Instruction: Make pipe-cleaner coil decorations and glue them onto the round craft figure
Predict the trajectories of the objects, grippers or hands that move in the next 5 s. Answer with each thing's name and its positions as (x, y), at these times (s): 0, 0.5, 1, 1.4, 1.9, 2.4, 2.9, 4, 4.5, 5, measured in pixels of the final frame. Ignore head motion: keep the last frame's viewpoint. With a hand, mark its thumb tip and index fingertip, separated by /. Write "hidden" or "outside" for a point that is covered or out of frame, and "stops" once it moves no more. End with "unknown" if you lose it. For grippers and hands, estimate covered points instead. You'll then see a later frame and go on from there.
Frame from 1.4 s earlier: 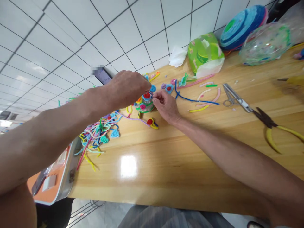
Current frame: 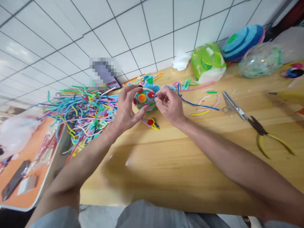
round multicolored pipe-cleaner craft figure: (146, 99) (141, 99) (138, 99) (138, 100) (140, 100) (140, 99) (141, 99) (144, 98) (145, 98) (140, 97)
left hand: (147, 106)/(144, 88) (148, 110)/(148, 95) (148, 109)/(149, 95) (148, 109)/(149, 96) (148, 109)/(149, 97) (148, 109)/(149, 97) (148, 109)/(150, 97) (148, 109)/(149, 97) (149, 111)/(148, 97) (143, 104)/(144, 96)
right hand: (156, 98)/(156, 97) (156, 99)/(155, 99) (156, 99)/(154, 99) (156, 99)/(154, 101) (156, 99)/(155, 101) (154, 98)/(152, 100) (154, 96)/(154, 99) (152, 96)/(156, 92) (158, 91)/(159, 91) (157, 92)/(155, 92)

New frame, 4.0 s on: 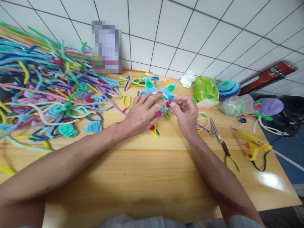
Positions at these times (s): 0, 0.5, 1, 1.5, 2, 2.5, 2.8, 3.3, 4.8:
round multicolored pipe-cleaner craft figure: (161, 102) (162, 102) (161, 100) (167, 107) (158, 108) (158, 108) (158, 108) (158, 108) (157, 103)
left hand: (158, 113)/(165, 103) (159, 116)/(166, 102) (164, 109)/(167, 101) (180, 107)/(191, 86) (206, 84)/(202, 87) unknown
right hand: (171, 103)/(174, 101) (179, 100)/(178, 101) (181, 102)/(178, 101) (194, 103)/(190, 104) unknown

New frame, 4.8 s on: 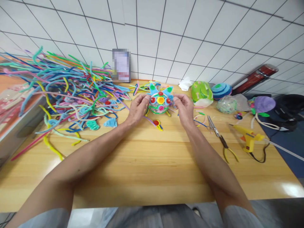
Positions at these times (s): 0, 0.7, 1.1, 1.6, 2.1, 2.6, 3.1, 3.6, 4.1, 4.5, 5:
left hand: (150, 96)/(151, 100) (151, 98)/(152, 102) (151, 98)/(151, 102) (151, 99)/(151, 102) (151, 99)/(151, 102) (151, 99)/(151, 103) (138, 85)/(142, 93) (176, 135)/(180, 139) (152, 133)/(172, 138) (166, 147)/(178, 140) (174, 139)/(173, 135)
right hand: (173, 98)/(173, 98) (167, 104)/(165, 100) (177, 94)/(177, 95) (170, 103)/(170, 101) (176, 99)/(176, 101) (187, 91)/(190, 95) (229, 105)/(240, 109) (176, 141)/(177, 133) (183, 135)/(182, 135) (175, 140)/(174, 138) (187, 135)/(182, 130)

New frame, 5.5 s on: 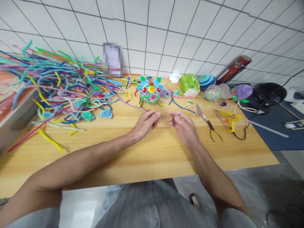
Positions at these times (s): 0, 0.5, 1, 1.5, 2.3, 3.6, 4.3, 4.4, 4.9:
left hand: (163, 114)/(161, 119) (166, 123)/(163, 124) (156, 115)/(154, 118) (161, 119)/(159, 123) (159, 118)/(158, 121) (163, 123)/(158, 128) (161, 122)/(160, 121) (160, 117)/(159, 121) (161, 120)/(162, 124)
right hand: (174, 117)/(170, 114) (171, 118)/(165, 117) (186, 114)/(172, 110) (176, 126)/(161, 114) (181, 120)/(168, 111) (161, 126)/(159, 118) (158, 127)/(158, 116) (156, 128)/(157, 117) (161, 123)/(155, 122)

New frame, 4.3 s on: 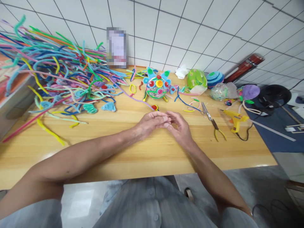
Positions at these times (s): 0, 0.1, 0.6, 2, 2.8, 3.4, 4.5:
left hand: (169, 118)/(167, 117) (168, 114)/(165, 118) (169, 116)/(168, 121) (194, 145)/(198, 119) (192, 135)/(190, 107) (187, 156)/(188, 146) (178, 129)/(180, 125)
right hand: (164, 124)/(165, 112) (163, 125)/(163, 113) (167, 120)/(162, 118) (196, 112)/(175, 109) (214, 114)/(181, 111) (205, 104)/(193, 105) (193, 115)/(195, 115)

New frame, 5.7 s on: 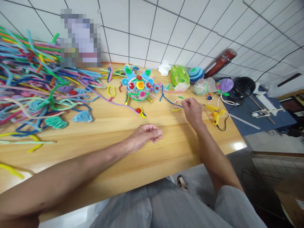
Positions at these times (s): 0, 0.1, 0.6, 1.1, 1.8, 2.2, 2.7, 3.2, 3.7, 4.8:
long dark blue pipe cleaner: (172, 103) (172, 103) (172, 103) (172, 104) (186, 98) (186, 102) (205, 89) (204, 91) (185, 97) (185, 97)
short yellow pipe-cleaner piece: (175, 110) (175, 110) (175, 110) (175, 110) (175, 110) (174, 113) (173, 116) (172, 103) (172, 108) (172, 103)
left hand: (165, 132)/(159, 135) (164, 129)/(159, 135) (163, 130)/(159, 132) (167, 130)/(158, 134) (181, 111)/(173, 112) (189, 112)/(179, 116) (176, 112)/(172, 114) (171, 102)/(172, 103) (173, 97)/(172, 101) (168, 96)/(167, 99)
right hand: (182, 101)/(182, 104) (185, 102)/(184, 105) (161, 132)/(160, 131) (181, 100)/(180, 102) (186, 103)/(185, 109) (188, 99)/(185, 106) (223, 76)/(213, 84) (202, 92)/(200, 98) (173, 101)/(169, 103) (173, 103)/(170, 100)

